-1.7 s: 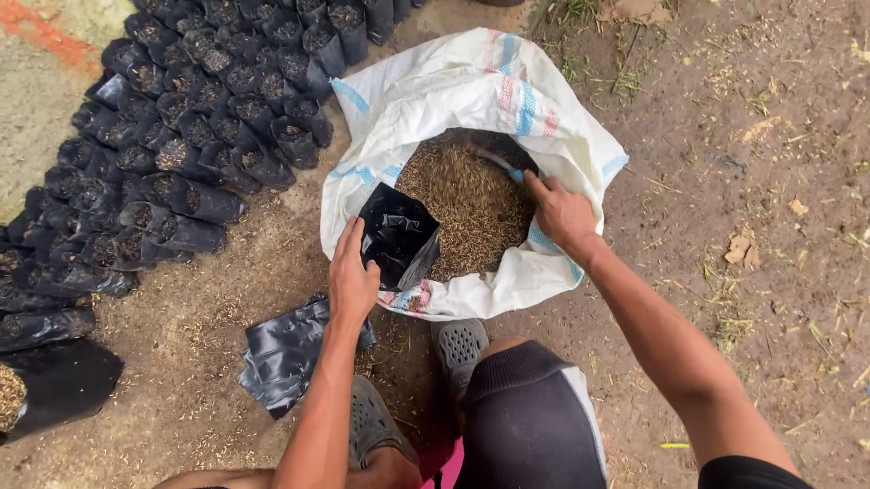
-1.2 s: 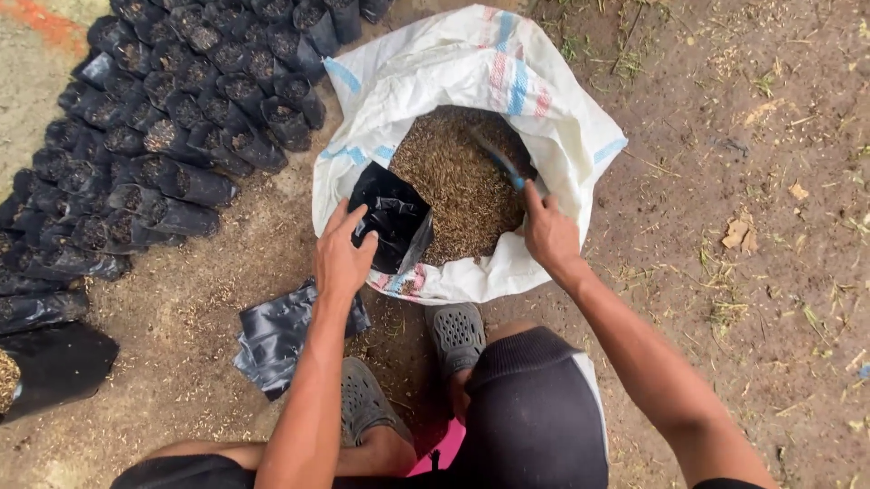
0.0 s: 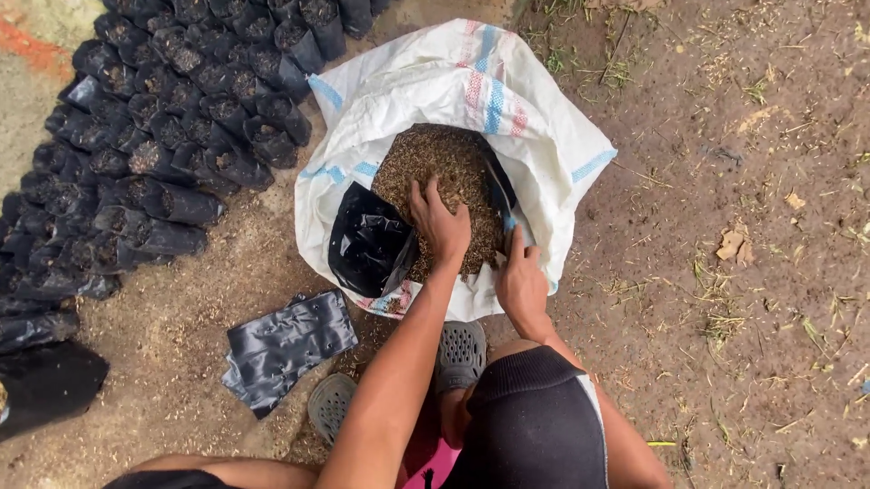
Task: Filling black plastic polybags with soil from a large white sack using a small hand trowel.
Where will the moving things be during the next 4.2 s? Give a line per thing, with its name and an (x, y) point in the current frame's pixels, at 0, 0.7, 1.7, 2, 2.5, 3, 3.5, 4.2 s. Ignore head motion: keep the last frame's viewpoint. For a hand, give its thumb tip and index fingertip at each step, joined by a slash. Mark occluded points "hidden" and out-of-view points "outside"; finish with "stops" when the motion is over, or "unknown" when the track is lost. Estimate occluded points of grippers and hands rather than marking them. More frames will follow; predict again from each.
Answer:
blue hand trowel: (508, 217) (504, 210) (484, 240) (490, 241) (490, 227) (456, 231) (436, 231) (433, 226)
left hand: (458, 202)/(429, 174) (460, 188)/(436, 172) (477, 213)/(467, 188) (481, 197)/(474, 180) (368, 243)/(359, 224) (348, 254)/(349, 202) (353, 259)/(352, 210) (352, 268)/(345, 210)
right hand: (509, 264)/(518, 224) (504, 253)/(514, 212) (487, 255)/(493, 247) (493, 262)/(499, 250) (512, 254)/(515, 234) (495, 245)/(484, 236) (472, 245)/(467, 235) (463, 238)/(466, 213)

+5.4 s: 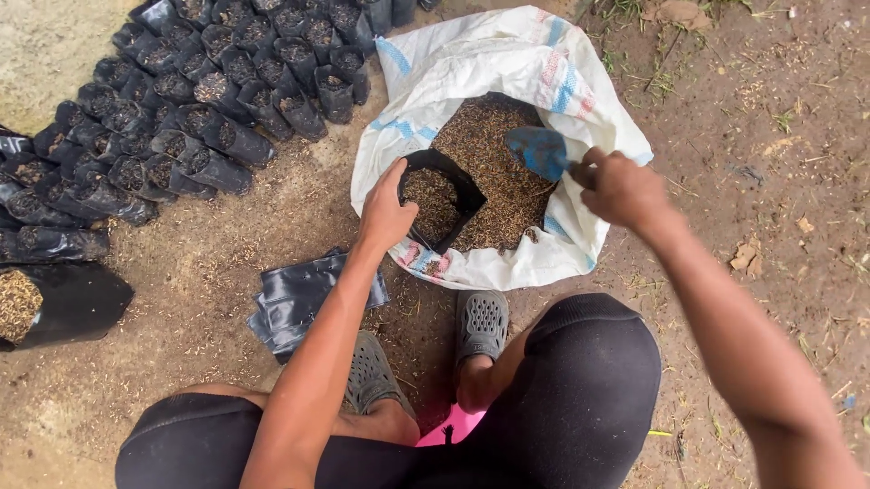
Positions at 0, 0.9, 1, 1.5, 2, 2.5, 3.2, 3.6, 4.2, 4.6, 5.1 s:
blue hand trowel: (551, 158) (530, 199) (528, 199) (528, 222) (526, 227) (543, 204) (551, 184) (513, 187) (502, 185) (492, 185) (478, 185)
left hand: (409, 207)/(404, 160) (431, 193)/(435, 164) (489, 218)/(504, 199) (517, 211)/(488, 178) (515, 211)/(523, 193) (430, 205)/(428, 189) (415, 216)/(412, 158) (413, 223)/(411, 159) (411, 221)/(404, 161) (409, 224)/(403, 165) (405, 228)/(402, 165)
right hand: (584, 202)/(586, 173) (521, 231)/(530, 213) (523, 230)/(532, 213) (526, 255)/(534, 236) (521, 245)/(527, 233) (550, 234)/(555, 216) (590, 214)/(580, 196) (552, 205)/(537, 189) (539, 200)/(522, 185) (527, 199)/(521, 176) (516, 202)/(506, 181)

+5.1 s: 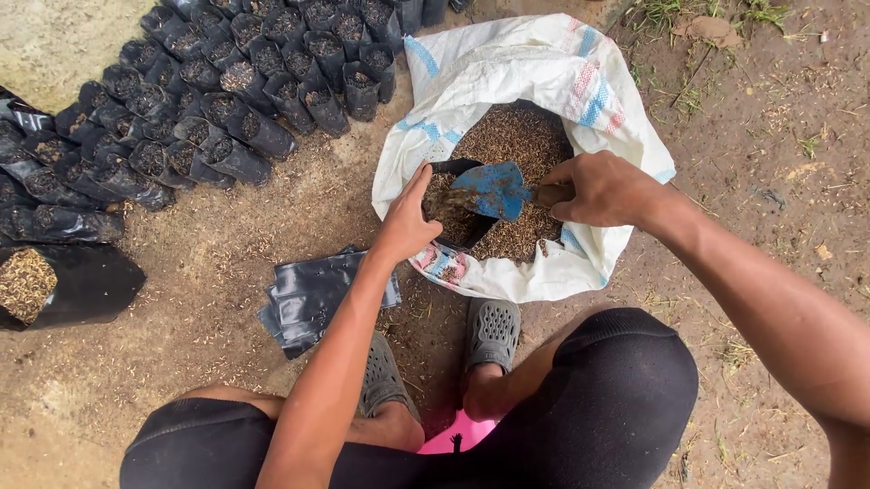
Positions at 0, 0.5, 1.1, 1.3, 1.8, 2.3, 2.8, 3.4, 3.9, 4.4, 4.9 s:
blue hand trowel: (508, 192) (586, 196) (531, 229) (518, 218) (559, 205) (595, 182) (542, 190) (527, 185) (509, 186) (561, 154) (543, 179)
left hand: (430, 230)/(431, 166) (430, 216)/(426, 168) (428, 215)/(421, 171) (424, 220)/(422, 174) (424, 217)/(425, 167) (437, 215)/(430, 160) (435, 214)/(432, 162) (429, 219)/(426, 162) (424, 228)/(422, 170) (426, 218)/(426, 173) (520, 274)/(526, 242)
right hand: (548, 212)/(537, 190) (614, 241)/(612, 218) (536, 254)/(539, 244) (522, 238)/(526, 229) (569, 232)/(574, 216) (632, 211)/(621, 197) (577, 209)/(564, 195) (562, 205)/(548, 187) (547, 201)/(547, 177) (604, 209)/(606, 177) (567, 218)/(560, 192)

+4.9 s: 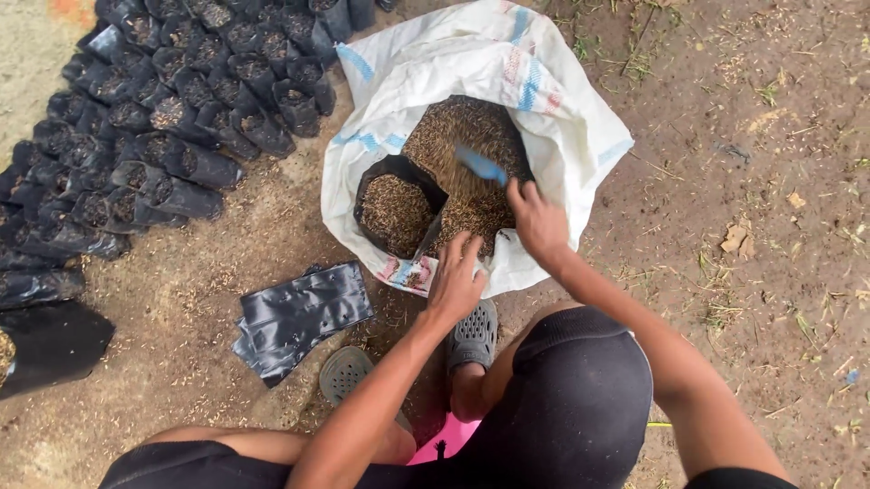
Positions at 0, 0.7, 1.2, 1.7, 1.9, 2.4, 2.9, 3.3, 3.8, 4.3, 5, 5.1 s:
blue hand trowel: (493, 171) (509, 212) (507, 225) (531, 207) (518, 198) (461, 214) (433, 221) (420, 220) (414, 218) (483, 181) (442, 199) (442, 199)
left hand: (480, 273)/(482, 239) (485, 208)/(457, 177) (500, 201)/(494, 176) (372, 202)/(368, 187) (382, 226)/(364, 213) (389, 243)/(361, 193) (387, 252)/(356, 200) (387, 253)/(357, 200) (386, 260)/(361, 204) (378, 254)/(355, 202) stops
right hand: (525, 207)/(512, 182) (502, 263)/(507, 242) (506, 249)/(512, 236) (549, 231)/(548, 211) (555, 210)/(548, 201) (516, 201)/(505, 188) (499, 206)/(489, 195) (489, 205)/(485, 196) (489, 197)/(486, 176) (536, 205)/(540, 176) (399, 213)/(412, 214) (392, 204)/(396, 204)

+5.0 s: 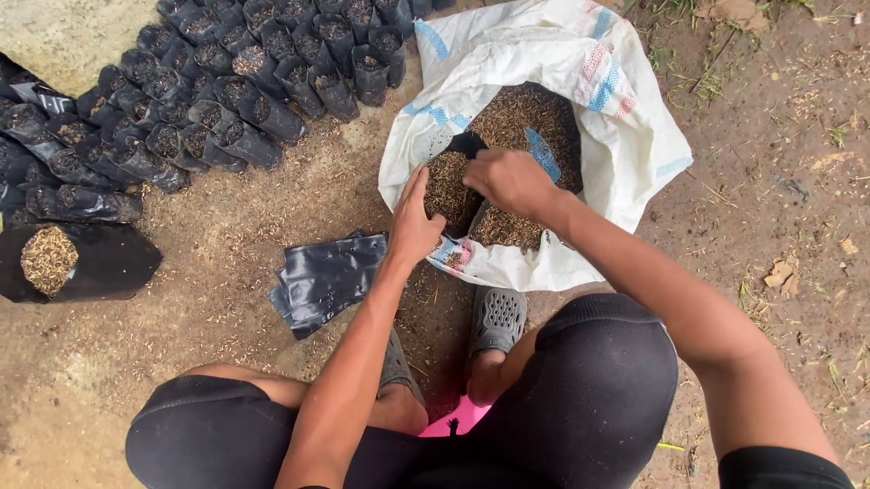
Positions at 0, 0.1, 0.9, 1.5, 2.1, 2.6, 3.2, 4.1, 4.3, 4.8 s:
open black polybag: (454, 187) (452, 187) (455, 193) (448, 194) (452, 198) (449, 166) (447, 175) (458, 175) (462, 186) (452, 218)
left hand: (436, 219)/(425, 167) (436, 220)/(426, 167) (428, 220)/(418, 165) (423, 216)/(418, 167) (443, 191)/(432, 165) (408, 203)/(432, 192) (411, 188)/(454, 175) (409, 197)/(448, 191) (407, 193)/(443, 208) (412, 201)/(424, 221)
right hand: (461, 184)/(472, 188) (456, 175)/(458, 177) (459, 202)/(462, 204) (462, 169)/(477, 157) (460, 207)/(469, 206) (474, 171)/(478, 173) (460, 174)/(460, 181) (436, 203)/(429, 191) (443, 225)/(432, 215) (455, 193)/(450, 194)

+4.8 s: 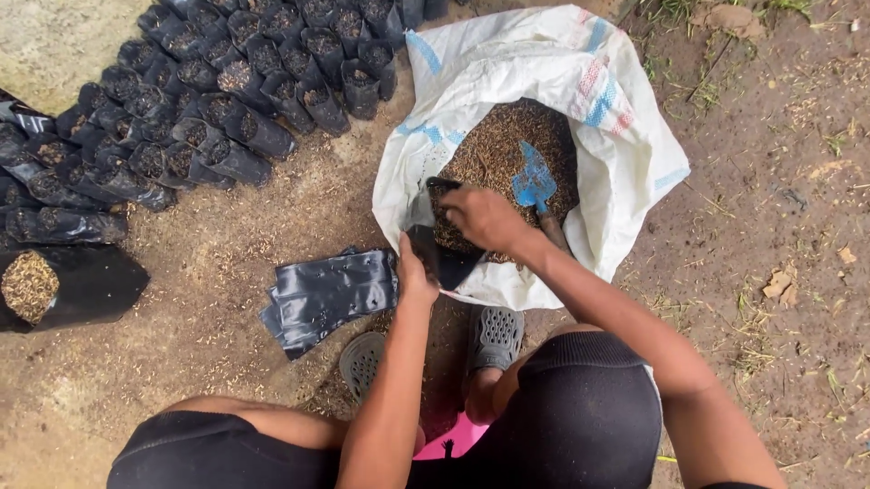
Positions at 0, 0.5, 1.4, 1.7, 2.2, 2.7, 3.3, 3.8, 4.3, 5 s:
blue hand trowel: (538, 192) (538, 192) (538, 192) (548, 196) (594, 159) (615, 153) (588, 176) (587, 210) (575, 212) (590, 224)
open black polybag: (446, 234) (449, 222) (451, 214) (449, 215) (449, 215) (449, 215) (449, 215) (449, 215) (449, 215) (457, 217)
left hand: (404, 220)/(418, 237) (419, 260)/(385, 209) (406, 244)/(415, 208) (481, 252)/(495, 230) (524, 244)/(516, 211) (513, 200)/(513, 165) (520, 233)/(509, 194) (540, 198)/(517, 166) (552, 197)/(531, 168) (452, 203)/(444, 199)
right hand: (449, 213)/(444, 212) (482, 213)/(482, 185) (511, 159)/(512, 155) (543, 240)/(560, 224) (570, 204)/(571, 187) (585, 219)/(594, 198) (567, 230)/(565, 201) (558, 265)/(572, 241) (545, 249)/(555, 238) (575, 251)/(583, 240)

